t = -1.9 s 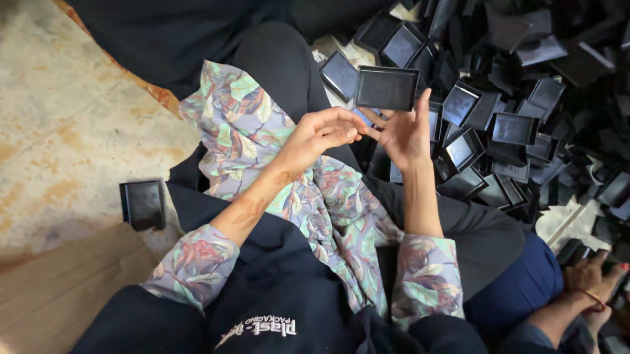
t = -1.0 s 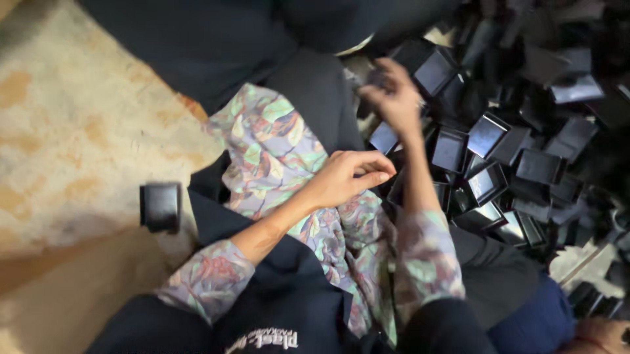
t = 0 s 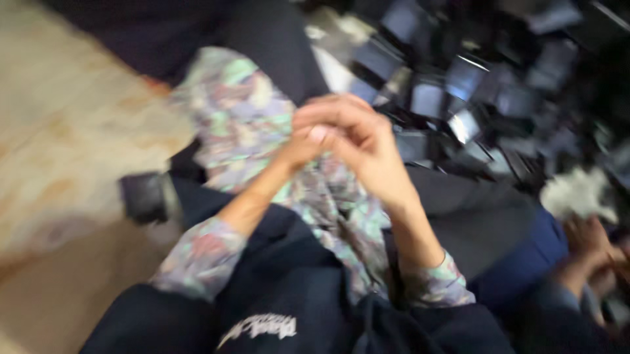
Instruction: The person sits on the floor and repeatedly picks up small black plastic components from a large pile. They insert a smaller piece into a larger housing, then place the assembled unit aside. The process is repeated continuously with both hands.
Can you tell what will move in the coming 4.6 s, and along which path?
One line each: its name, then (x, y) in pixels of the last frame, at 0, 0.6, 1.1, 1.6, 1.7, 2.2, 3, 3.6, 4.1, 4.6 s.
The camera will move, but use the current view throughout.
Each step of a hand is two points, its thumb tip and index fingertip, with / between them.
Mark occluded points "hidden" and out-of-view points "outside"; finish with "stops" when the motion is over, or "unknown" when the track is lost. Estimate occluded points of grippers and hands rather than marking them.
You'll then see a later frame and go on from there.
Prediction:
black ribbed plastic case: hidden (376, 106) (394, 124) (381, 114) (380, 115) (371, 113) (365, 224) (378, 200) stops
black plastic case lid: hidden hidden hidden hidden (430, 87) (374, 118) hidden hidden hidden hidden
black ribbed plastic case: hidden hidden hidden hidden hidden hidden hidden (390, 71) (393, 92) (383, 103)
left hand: (333, 115)/(339, 101) (357, 82)/(367, 88) (381, 93)/(404, 107) (365, 90)/(386, 98) (365, 87)/(386, 96) (357, 86)/(374, 94) (389, 222)/(389, 207) (393, 77)/(375, 52) (393, 93)/(391, 91) (372, 77)/(389, 88)
right hand: (315, 134)/(302, 117) (393, 128)/(391, 124) unknown

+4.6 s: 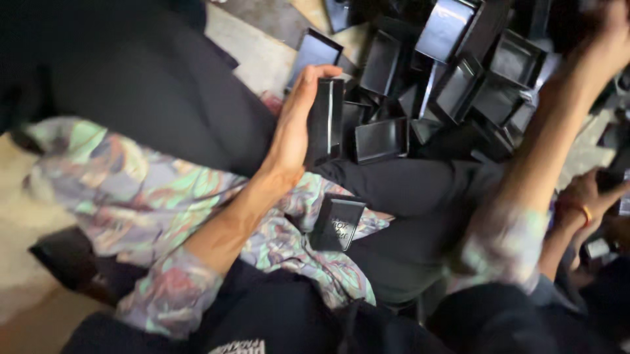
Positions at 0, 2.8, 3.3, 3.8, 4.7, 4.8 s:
black ribbed plastic case: (326, 120) (320, 229) stops
black ribbed plastic case: hidden hidden (377, 38) (319, 64) (325, 125) (320, 130)
left hand: (308, 71)/(338, 75) (367, 117)/(350, 55) (349, 97)/(336, 60) (297, 56)/(306, 40) (302, 59)/(353, 63) (298, 64)/(351, 66)
right hand: outside (487, 40)/(492, 51) (361, 41)/(403, 7) (347, 42)/outside (331, 139)/(348, 84) (326, 138)/(343, 85)

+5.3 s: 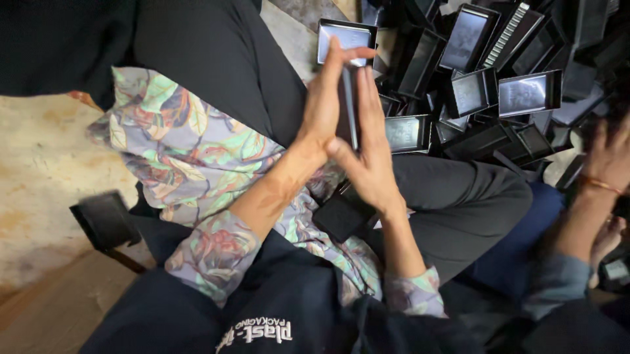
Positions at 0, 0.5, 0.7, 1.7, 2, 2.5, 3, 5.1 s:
black ribbed plastic case: (356, 206) (356, 206) (356, 206) (429, 205) (423, 154) hidden hidden hidden
black ribbed plastic case: (342, 213) (342, 213) (342, 213) (440, 226) (420, 135) hidden hidden hidden
black ribbed plastic case: (346, 108) (404, 107) (395, 118) (448, 233) (412, 107) hidden hidden hidden
left hand: (333, 40)/(373, 56) (387, 84)/(385, 77) (382, 95)/(372, 88) (387, 110)/(383, 87) (362, 65)/(406, 76) (312, 54)/(346, 48) (341, 48)/(353, 50) (383, 104)/(386, 111)
right hand: (330, 138)/(361, 80) (410, 122)/(432, 102) (401, 143)/(411, 121) (418, 247)/(453, 199) (420, 180)/(442, 120) outside (393, 58)/(411, 54) (576, 22)/(590, 9)

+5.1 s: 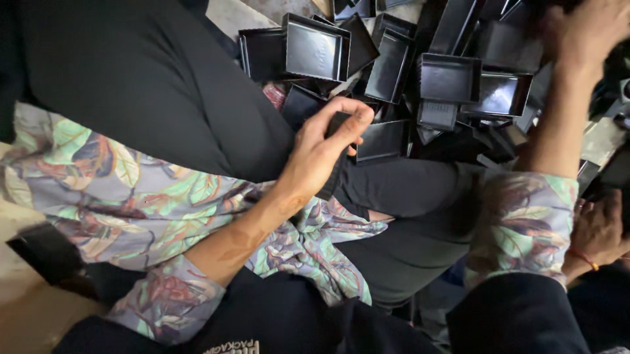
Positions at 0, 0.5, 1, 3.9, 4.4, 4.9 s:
black ribbed plastic case: (335, 148) (339, 148) (338, 141) (333, 225) stops
left hand: (363, 114)/(367, 118) (369, 127)/(367, 129) (366, 115)/(366, 117) (326, 70)/(362, 64) (323, 66)/(357, 71) (327, 69)/(356, 69)

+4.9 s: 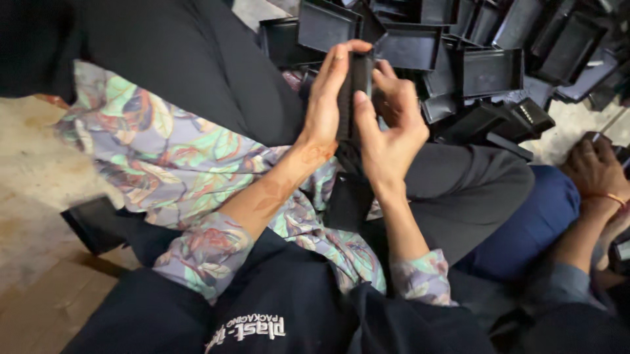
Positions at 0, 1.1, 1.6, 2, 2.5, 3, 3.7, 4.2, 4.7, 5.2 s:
black ribbed plastic case: (353, 98) (392, 84) (384, 183) (362, 199) hidden hidden hidden hidden hidden hidden
black ribbed plastic case: hidden hidden hidden hidden hidden hidden (321, 46) (341, 116) (338, 124) (329, 113)
left hand: (337, 49)/(364, 50) (358, 57)/(380, 46) (367, 56)/(369, 71) (355, 51)/(355, 77) (347, 49)/(351, 57) (329, 55)/(337, 65) (350, 76)/(316, 18) (348, 85)/(360, 87) (327, 77)/(361, 84) (313, 56)/(339, 54)
right hand: (363, 97)/(378, 80) (384, 121)/(410, 94) (400, 168)/(399, 161) (353, 213)/(371, 170) outside outside (298, 120)/(311, 4) unknown

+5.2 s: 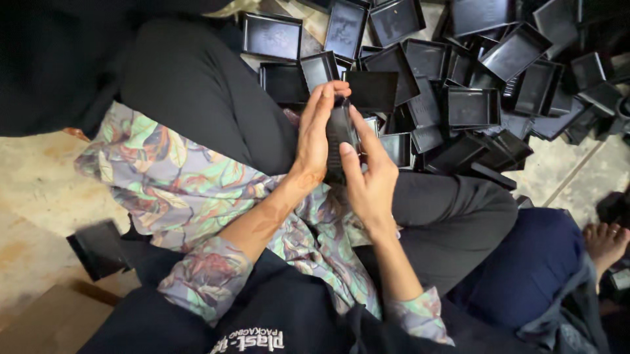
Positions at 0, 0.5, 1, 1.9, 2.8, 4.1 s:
black ribbed plastic case: (337, 138) (331, 123) (340, 141) (344, 144) (353, 132) (361, 166)
black plastic case lid: (348, 130) (338, 120) (350, 141) (350, 144) (367, 133) (377, 170)
left hand: (323, 90)/(345, 88) (321, 80)/(350, 91) (335, 85)/(372, 103) (340, 100)/(364, 118) (353, 97)/(357, 95) (378, 177)/(375, 148)
right hand: (343, 141)/(354, 108) (333, 143)/(347, 98) (328, 172)/(364, 113) (335, 167)/(360, 124) (340, 171)/(374, 134) (367, 179)/(384, 154)

